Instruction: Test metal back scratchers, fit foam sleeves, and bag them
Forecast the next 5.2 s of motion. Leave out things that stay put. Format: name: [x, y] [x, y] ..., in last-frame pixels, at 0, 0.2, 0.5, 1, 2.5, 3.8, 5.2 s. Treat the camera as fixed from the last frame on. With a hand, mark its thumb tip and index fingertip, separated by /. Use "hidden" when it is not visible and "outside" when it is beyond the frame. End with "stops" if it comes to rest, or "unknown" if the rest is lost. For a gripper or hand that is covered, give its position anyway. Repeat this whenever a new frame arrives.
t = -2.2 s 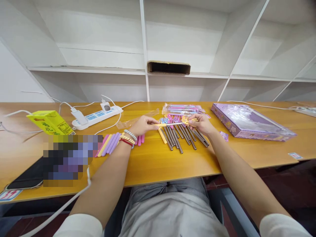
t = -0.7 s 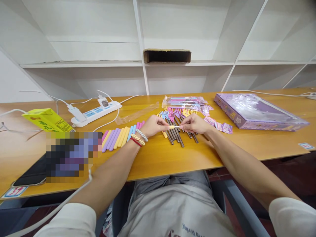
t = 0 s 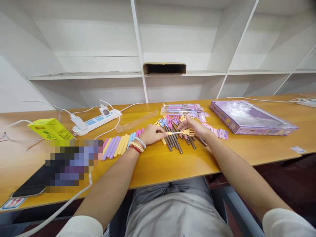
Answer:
yellow telescopic back scratcher: [176, 133] [175, 129] [172, 126] [171, 127] [173, 128] [171, 126] [168, 113]
left hand: [168, 135]/[165, 136] [165, 130]/[163, 132] [164, 127]/[159, 133] [166, 128]/[161, 136] [168, 132]/[164, 134] [167, 130]/[165, 131] [128, 117]/[130, 116]
right hand: [186, 116]/[179, 129] [185, 119]/[182, 124] [184, 126]/[182, 120] [184, 121]/[183, 121] [184, 118]/[189, 127] [182, 119]/[187, 127] [222, 108]/[218, 111]

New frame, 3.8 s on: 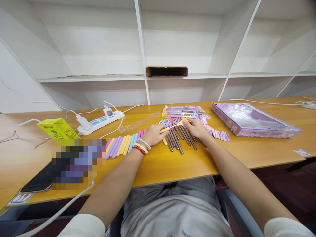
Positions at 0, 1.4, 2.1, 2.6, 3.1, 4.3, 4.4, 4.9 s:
yellow telescopic back scratcher: [172, 127] [169, 114] [173, 112] [168, 110] [163, 116] [159, 121] [161, 118] [164, 120]
left hand: [168, 131]/[166, 132] [130, 118]/[132, 117] [123, 116]/[124, 114] [120, 112]/[116, 110] [95, 119]/[88, 116] [99, 121]/[99, 118] [115, 115]/[109, 116] [154, 117]/[138, 114]
right hand: [183, 121]/[188, 128] [223, 110]/[219, 113] [236, 111]/[230, 113] [231, 110]/[227, 112] [224, 110]/[221, 111] [218, 111]/[217, 115] [213, 111]/[213, 116] [184, 119]/[185, 121]

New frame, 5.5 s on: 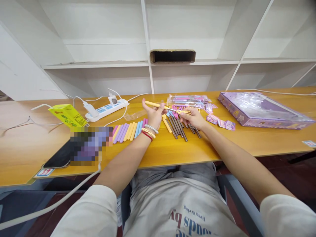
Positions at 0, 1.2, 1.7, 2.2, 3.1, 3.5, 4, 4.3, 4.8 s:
yellow telescopic back scratcher: [168, 109] [158, 100] [162, 101] [159, 105] [164, 108] [177, 108] [176, 111] [176, 111] [179, 112]
left hand: [164, 103]/[145, 98] [110, 103]/[104, 102] [113, 100]/[114, 100] [107, 104]/[106, 104] [106, 103]/[110, 105] [161, 104]/[161, 116] [163, 107]/[160, 114] [167, 111]/[163, 116] [171, 115]/[166, 119]
right hand: [181, 114]/[181, 117] [228, 93]/[226, 96] [233, 96]/[228, 99] [223, 98]/[221, 101] [227, 101]/[225, 104] [195, 100]/[192, 103] [185, 111]/[187, 115] [188, 110]/[190, 114] [191, 109]/[194, 113]

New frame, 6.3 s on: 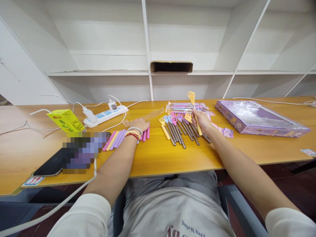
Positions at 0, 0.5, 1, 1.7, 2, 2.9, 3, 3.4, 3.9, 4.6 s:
yellow telescopic back scratcher: [196, 115] [194, 116] [193, 116] [198, 112] [192, 119] [192, 118] [191, 119] [190, 119] [189, 124] [187, 125]
clear plastic bag: [144, 118] [147, 120] [151, 118] [170, 120] [166, 117] [170, 122] [171, 123] [174, 124] [174, 120] [169, 120]
left hand: [149, 122]/[146, 127] [148, 124]/[144, 124] [146, 121]/[143, 123] [167, 119]/[169, 118] [158, 113]/[160, 113] [184, 133]/[185, 127] [183, 131]/[183, 126] [180, 125]/[179, 120] [177, 125]/[174, 120] [172, 121]/[173, 124]
right hand: [193, 108]/[193, 116] [191, 110]/[193, 118] [190, 111]/[192, 119] [197, 108]/[196, 117] [186, 128]/[195, 123] [183, 125]/[193, 122] [183, 126]/[193, 123] [183, 126]/[192, 123] [183, 128]/[190, 127] [182, 129]/[188, 129]

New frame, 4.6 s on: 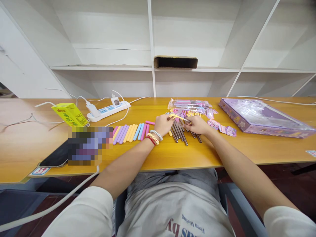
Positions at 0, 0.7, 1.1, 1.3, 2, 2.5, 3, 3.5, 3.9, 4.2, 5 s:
yellow telescopic back scratcher: [189, 122] [189, 124] [188, 124] [189, 123] [189, 121] [190, 121] [190, 122] [193, 125] [193, 124] [192, 126] [175, 114]
clear plastic bag: [172, 116] [171, 116] [169, 115] [168, 114] [164, 103] [168, 111] [167, 110] [168, 114] [171, 112] [170, 115] [155, 110]
left hand: [175, 118]/[175, 121] [172, 114]/[174, 111] [172, 119]/[171, 112] [173, 121]/[171, 112] [171, 114]/[165, 106] [176, 118]/[158, 103] [174, 114]/[167, 105] [183, 125]/[182, 109] [173, 112]/[171, 112] [173, 111]/[177, 112] [163, 106]/[161, 108]
right hand: [185, 126]/[191, 126] [184, 120]/[192, 126] [183, 120]/[191, 127] [184, 120]/[192, 126] [185, 118]/[193, 125] [185, 118]/[193, 124] [184, 118]/[185, 120] [185, 120]/[184, 122] [185, 119]/[188, 121] [184, 123]/[186, 124] [185, 120]/[186, 122]

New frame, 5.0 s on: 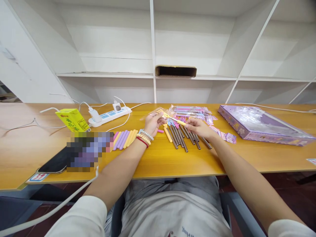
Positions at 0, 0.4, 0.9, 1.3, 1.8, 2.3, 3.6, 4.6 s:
yellow telescopic back scratcher: [175, 120] [174, 121] [171, 120] [171, 120] [167, 117] [167, 118] [167, 120] [162, 119]
clear plastic bag: [156, 116] [156, 111] [152, 110] [154, 111] [153, 112] [157, 112] [166, 120] [162, 119]
left hand: [164, 113]/[162, 114] [174, 120]/[173, 121] [164, 113]/[164, 114] [174, 119]/[174, 120] [163, 113]/[164, 114] [168, 116]/[169, 118] [176, 123]/[175, 126] [170, 119]/[169, 121]
right hand: [185, 126]/[187, 128] [182, 128]/[181, 119] [183, 128]/[182, 129] [182, 126]/[183, 121] [188, 128]/[183, 123] [185, 132]/[182, 126] [180, 140]/[177, 128] [182, 145]/[175, 127]

